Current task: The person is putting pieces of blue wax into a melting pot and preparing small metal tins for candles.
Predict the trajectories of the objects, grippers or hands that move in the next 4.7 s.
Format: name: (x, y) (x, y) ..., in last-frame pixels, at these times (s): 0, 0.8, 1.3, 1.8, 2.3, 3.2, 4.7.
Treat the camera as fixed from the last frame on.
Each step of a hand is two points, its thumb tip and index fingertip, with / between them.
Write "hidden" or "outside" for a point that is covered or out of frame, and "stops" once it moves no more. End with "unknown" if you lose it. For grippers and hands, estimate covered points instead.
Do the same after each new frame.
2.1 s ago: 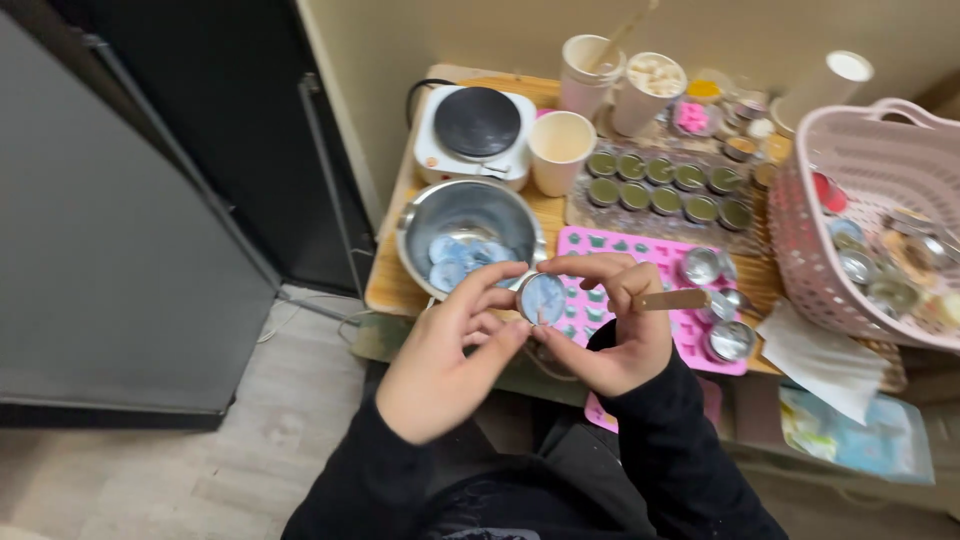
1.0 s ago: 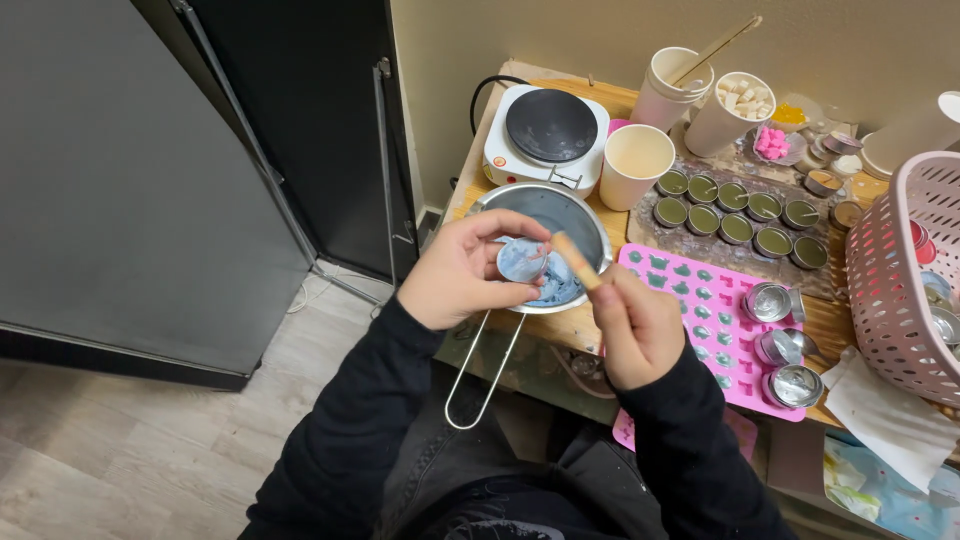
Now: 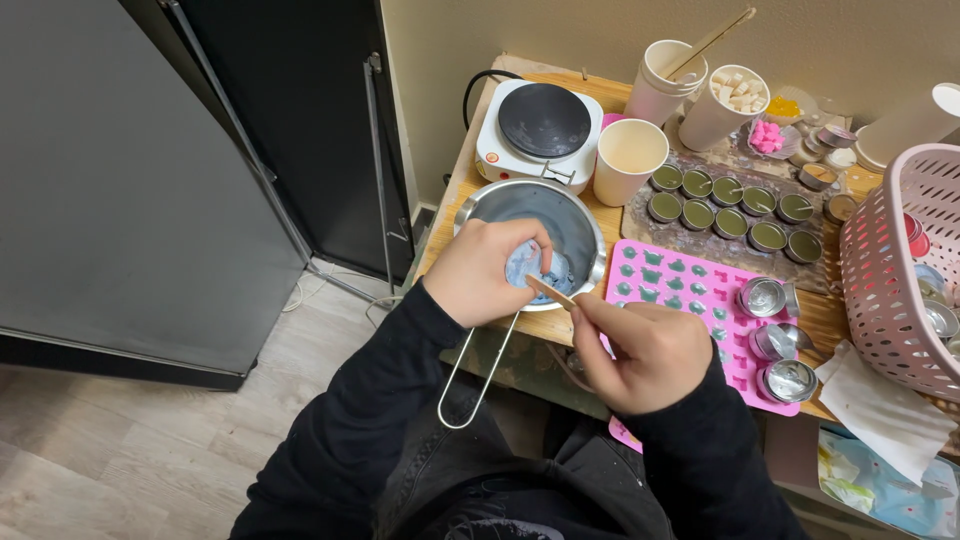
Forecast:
small metal candle tin: (523, 264) (519, 253) (522, 250) (524, 245) (525, 243) (519, 245) (519, 233)
flat wooden stick: (561, 299) (550, 283) (549, 274) (548, 264) (552, 254) (570, 238) (569, 233)
left hand: (538, 281)/(541, 263) (530, 276)/(535, 257) (544, 275)/(540, 256) (545, 268)/(542, 250) (545, 263)/(537, 246) (508, 252)/(523, 246) (508, 255)/(523, 227)
right hand: (582, 320)/(582, 299) (557, 298)/(557, 286) (556, 288)/(558, 279) (548, 272)/(551, 278) (553, 264)/(556, 272) (569, 242)/(569, 250) (591, 247)/(570, 224)

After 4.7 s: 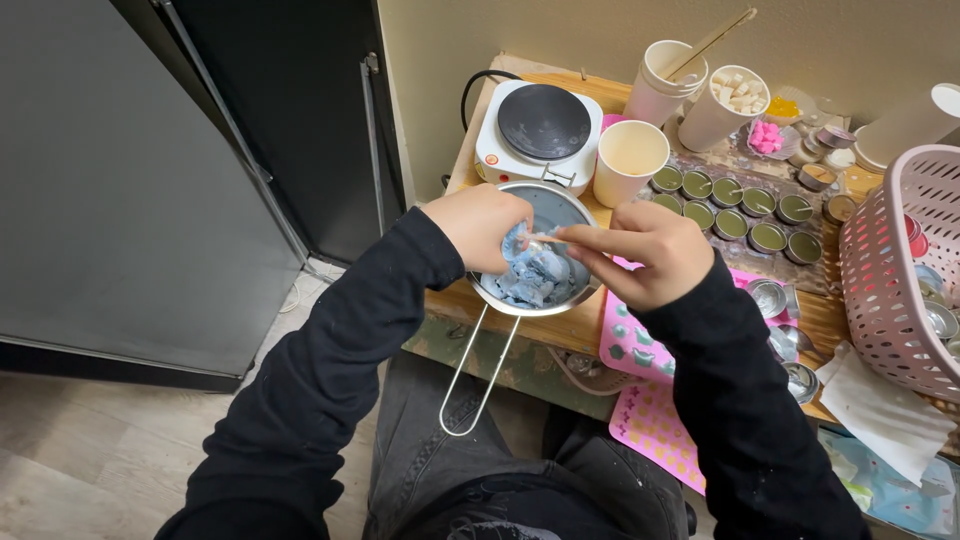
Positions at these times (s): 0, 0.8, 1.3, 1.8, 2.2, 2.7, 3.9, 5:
small metal candle tin: (514, 241) (507, 234) (503, 229) (493, 232) (494, 232) (511, 250) (526, 271) (525, 273)
flat wooden stick: (564, 241) (564, 243) (564, 243) (585, 237) (598, 229) (596, 273) (596, 295) (602, 297)
left hand: (504, 263)/(518, 235) (502, 267)/(504, 245) (499, 245)/(509, 221) (507, 253)/(505, 226) (526, 254)/(510, 226) (550, 275)/(534, 250) (537, 297)/(548, 270) (537, 293)/(543, 266)
right hand: (585, 256)/(565, 233) (563, 255)/(546, 245) (585, 258)/(578, 240) (600, 236)/(599, 228) (619, 238)/(607, 222) (618, 278)/(601, 257) (601, 296)/(588, 285) (602, 294)/(593, 286)

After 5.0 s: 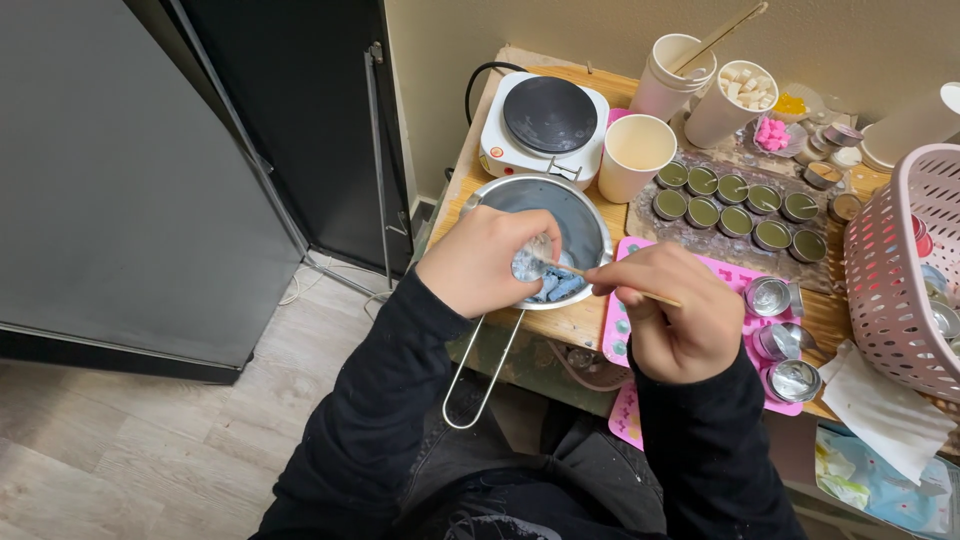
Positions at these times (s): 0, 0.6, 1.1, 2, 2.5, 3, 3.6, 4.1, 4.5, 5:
small metal candle tin: (531, 260) (537, 254) (541, 250) (485, 225) (485, 227) (521, 240) (536, 254) (539, 261) (545, 256) (547, 257)
flat wooden stick: (612, 283) (612, 283) (604, 273) (577, 283) (579, 276) (617, 276) (606, 287) (627, 282) (626, 284) (614, 262)
left hand: (543, 280)/(549, 252) (545, 265)/(552, 239) (546, 259)/(552, 228) (501, 231)/(497, 206) (502, 232)/(498, 208) (545, 260)/(541, 233) (553, 278)/(559, 251) (550, 275)/(561, 252) (554, 272)/(562, 243) (562, 273)/(563, 244)
right hand: (612, 281)/(602, 272) (640, 275)/(606, 269) (641, 268)/(604, 262) (578, 297)/(567, 272) (599, 298)/(568, 279) (627, 290)/(615, 268) (612, 290)/(595, 277) (633, 280)/(617, 274) (643, 278)/(617, 273) (659, 253)/(626, 251)

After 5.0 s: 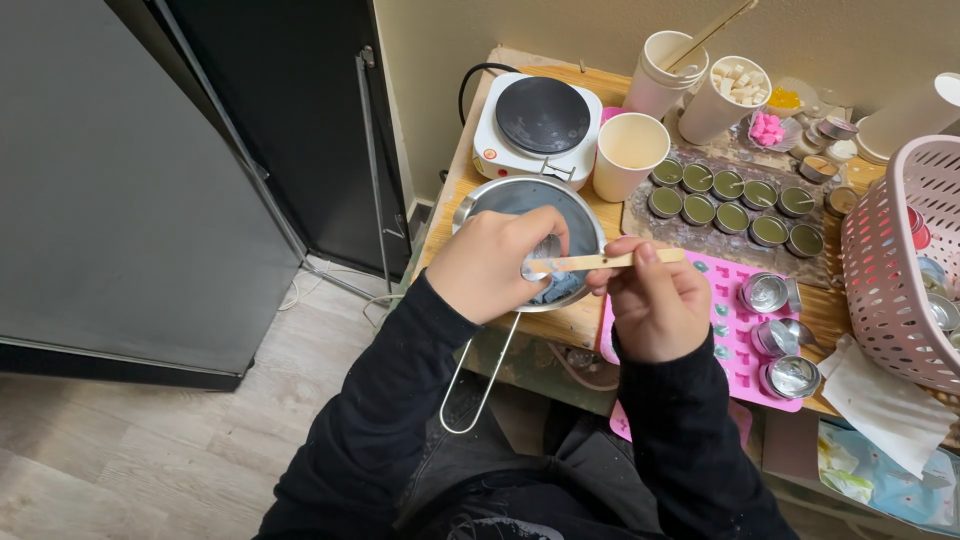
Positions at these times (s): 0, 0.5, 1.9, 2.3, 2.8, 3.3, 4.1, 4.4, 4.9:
small metal candle tin: (540, 258) (531, 250) (506, 262) (505, 267) (699, 385) (803, 369) (791, 364) stops
flat wooden stick: (607, 261) (603, 256) (605, 276) (590, 252) (777, 288) (882, 368) (858, 368) (831, 351) (807, 339)
left hand: (555, 273)/(555, 245) (545, 260)/(546, 235) (538, 288)/(514, 239) (535, 297)/(515, 243) (733, 437)/(721, 362) (826, 408)/(832, 347) (808, 413)/(823, 332) (663, 371)/(662, 333) (590, 350)/(595, 333)
right hand: (652, 252)/(619, 250) (638, 252)/(610, 247) (635, 261)/(621, 267) (612, 247)/(596, 245) (800, 308)/(807, 293) (906, 409)/(919, 400) (882, 407)/(892, 398) (860, 393)/(868, 383) (834, 379)/(838, 371)

